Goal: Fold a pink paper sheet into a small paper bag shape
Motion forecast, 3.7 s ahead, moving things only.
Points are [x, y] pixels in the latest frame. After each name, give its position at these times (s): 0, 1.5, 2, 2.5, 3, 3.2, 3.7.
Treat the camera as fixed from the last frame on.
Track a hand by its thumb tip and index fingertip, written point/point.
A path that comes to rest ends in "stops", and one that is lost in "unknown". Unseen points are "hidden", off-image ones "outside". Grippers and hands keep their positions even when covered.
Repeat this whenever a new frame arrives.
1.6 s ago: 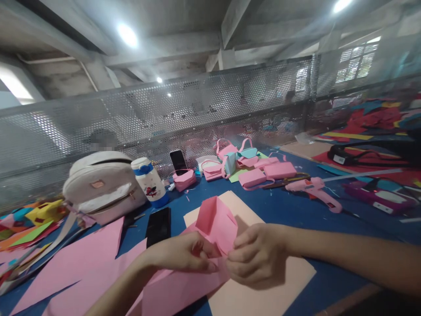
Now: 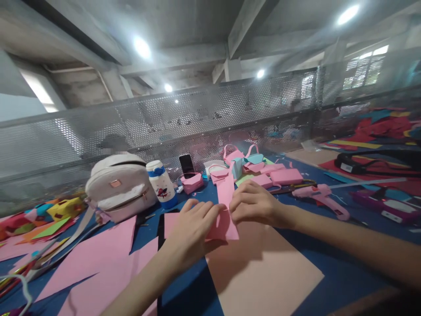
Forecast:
folded pink paper bag: [220, 215] [229, 228] [221, 203] [222, 204] [221, 205] [221, 211] [222, 212]
left hand: [224, 243]/[226, 212] [235, 237]/[231, 235] [225, 222]/[223, 214] [225, 227]/[228, 230] [224, 225]/[227, 228] [236, 236]/[219, 201] [209, 215]/[192, 185]

